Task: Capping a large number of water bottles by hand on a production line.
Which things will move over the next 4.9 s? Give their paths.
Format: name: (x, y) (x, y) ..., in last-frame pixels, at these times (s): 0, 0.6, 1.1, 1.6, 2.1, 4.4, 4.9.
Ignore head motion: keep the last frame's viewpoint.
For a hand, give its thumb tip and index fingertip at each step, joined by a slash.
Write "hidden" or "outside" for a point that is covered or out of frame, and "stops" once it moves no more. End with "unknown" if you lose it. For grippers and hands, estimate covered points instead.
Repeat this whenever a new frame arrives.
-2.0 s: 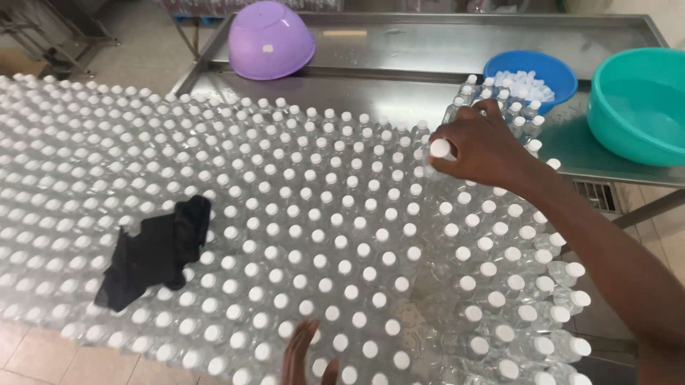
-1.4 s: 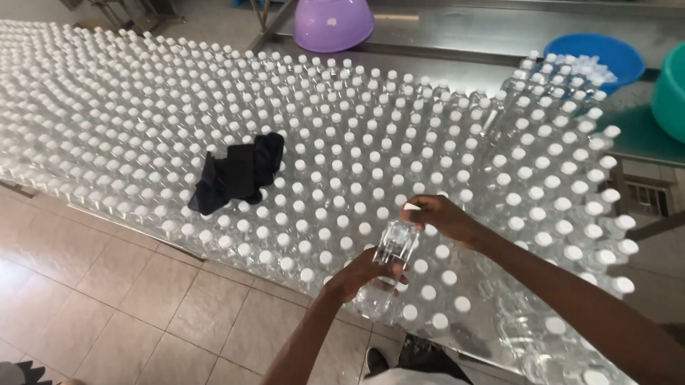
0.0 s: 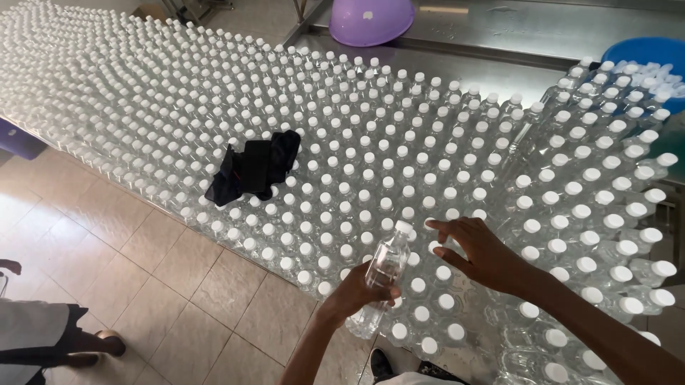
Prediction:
clear water bottle with white cap: (382, 278) (394, 302) (393, 325) (403, 328) (408, 307) (519, 141) (519, 140)
left hand: (399, 294)/(395, 277) (395, 339)/(392, 281) (386, 354)/(396, 300) (390, 346)/(417, 314) (406, 324)/(417, 313) unknown
right hand: (439, 251)/(428, 229) (429, 275)/(456, 303) (441, 302)/(455, 312) (459, 328)/(445, 286) (447, 243)/(442, 254) (521, 135)/(526, 119) (520, 173)/(524, 173)

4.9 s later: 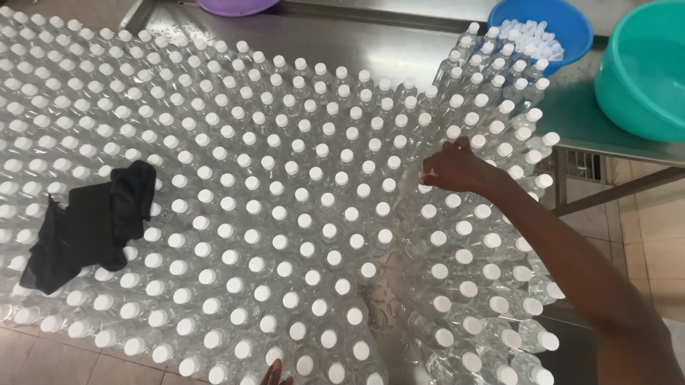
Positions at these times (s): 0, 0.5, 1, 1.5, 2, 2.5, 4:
clear water bottle with white cap: (417, 198) (413, 189) (291, 348) outside (295, 378) outside (325, 379)
right hand: (422, 178)/(427, 174) (415, 187)/(417, 170) (301, 355)/(295, 324) outside/(307, 376) (320, 368)/(328, 354) (330, 383)/outside (377, 359)/(369, 349)

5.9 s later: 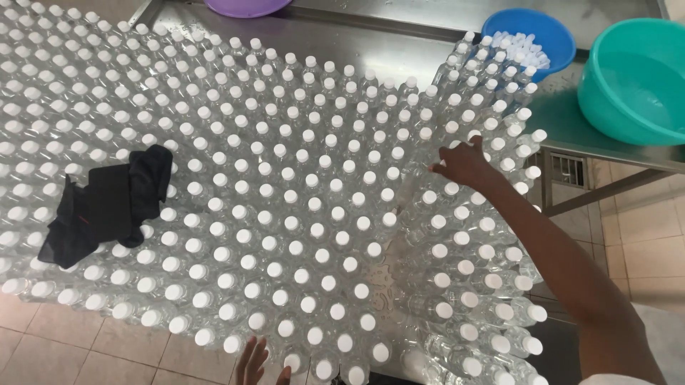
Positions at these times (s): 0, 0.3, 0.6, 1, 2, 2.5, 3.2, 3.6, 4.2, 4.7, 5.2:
clear water bottle with white cap: (431, 182) (431, 177) (395, 195) (285, 346) outside outside (382, 306) (384, 311) (438, 170) (408, 169) (408, 170)
right hand: (431, 163)/(445, 159) (429, 169)/(438, 163) (402, 194)/(409, 177) (295, 333)/(295, 298) outside/(338, 373) outside (435, 274)/(430, 280) (432, 286)/(428, 297) (455, 148)/(460, 135) (409, 156)/(411, 149) (421, 173)/(428, 173)

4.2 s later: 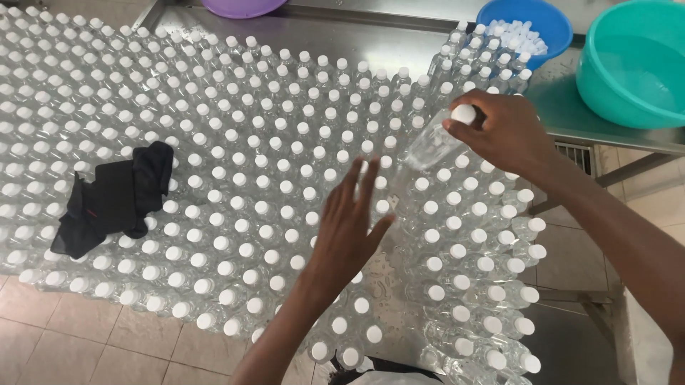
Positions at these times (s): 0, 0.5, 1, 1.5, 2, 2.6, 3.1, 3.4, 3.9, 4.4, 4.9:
clear water bottle with white cap: (430, 148) (406, 154) (407, 154) (407, 154) hidden hidden hidden hidden hidden hidden hidden
clear water bottle with white cap: hidden hidden (420, 172) (403, 194) (298, 330) (281, 347) (306, 355) (293, 379) (308, 378) (331, 316) (411, 211)
left hand: (391, 217)/(373, 160) (284, 316)/(268, 284) (300, 313)/(283, 282) (319, 331)/(307, 294) (299, 377)/(314, 299) outside/(272, 324) outside/(288, 375) outside outside (330, 340)/(347, 299) (405, 274)/(374, 194)
right hand: (445, 124)/(451, 112) (407, 141)/(409, 135) (419, 157)/(426, 157) (402, 187)/(408, 174) (314, 330)/(300, 303) (317, 310)/(340, 306) (363, 311)/(375, 314) (341, 377)/(344, 342) (361, 341)/(376, 353) (379, 300)/(399, 316) (439, 191)/(439, 172)

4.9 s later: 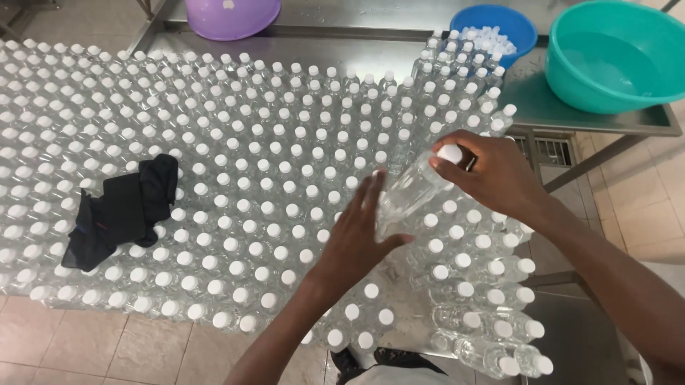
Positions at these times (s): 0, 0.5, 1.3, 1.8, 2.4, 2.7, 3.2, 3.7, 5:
clear water bottle with white cap: (413, 189) (400, 161) (398, 169) hidden hidden hidden hidden hidden hidden
clear water bottle with white cap: hidden hidden (422, 183) (407, 162) (312, 304) (289, 303) (293, 311) (305, 338) (367, 355)
left hand: (415, 240)/(379, 173) (306, 340)/(315, 314) (322, 326)/(336, 312) (350, 312)/(341, 288) (325, 319)/(328, 286) (306, 301)/(307, 292) (308, 315)/(313, 300) (309, 365)/(320, 328) (358, 359)/(386, 332)
right hand: (438, 165)/(436, 151) (402, 148)/(402, 142) (424, 173)/(430, 164) (411, 159)/(415, 143) (344, 247)/(328, 220) (353, 250)/(343, 225) (341, 260)/(329, 241) (343, 292)/(351, 292) (406, 319)/(425, 312)

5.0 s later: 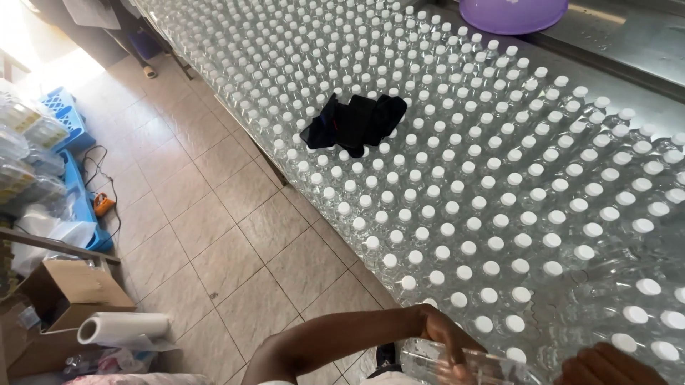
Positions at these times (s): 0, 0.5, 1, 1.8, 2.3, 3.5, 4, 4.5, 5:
clear water bottle with white cap: (471, 366) (513, 334) (666, 315) (593, 252) hidden hidden hidden hidden hidden
clear water bottle with white cap: hidden hidden hidden hidden hidden (619, 325) (583, 356) (534, 331) (517, 331)
left hand: (457, 363)/(491, 365) (521, 355)/(534, 336) (634, 360)/(642, 272) (419, 323)/(405, 289) (325, 259)/(322, 223) (475, 319)/(481, 266) (605, 357)/(594, 353) (552, 328)/(550, 323) (538, 334)/(533, 322)
right hand: (553, 370)/(575, 382) (572, 353)/outside outside (610, 241)/(607, 234) (645, 268)/(654, 258) (679, 336)/(679, 305) outside outside outside/(614, 370)

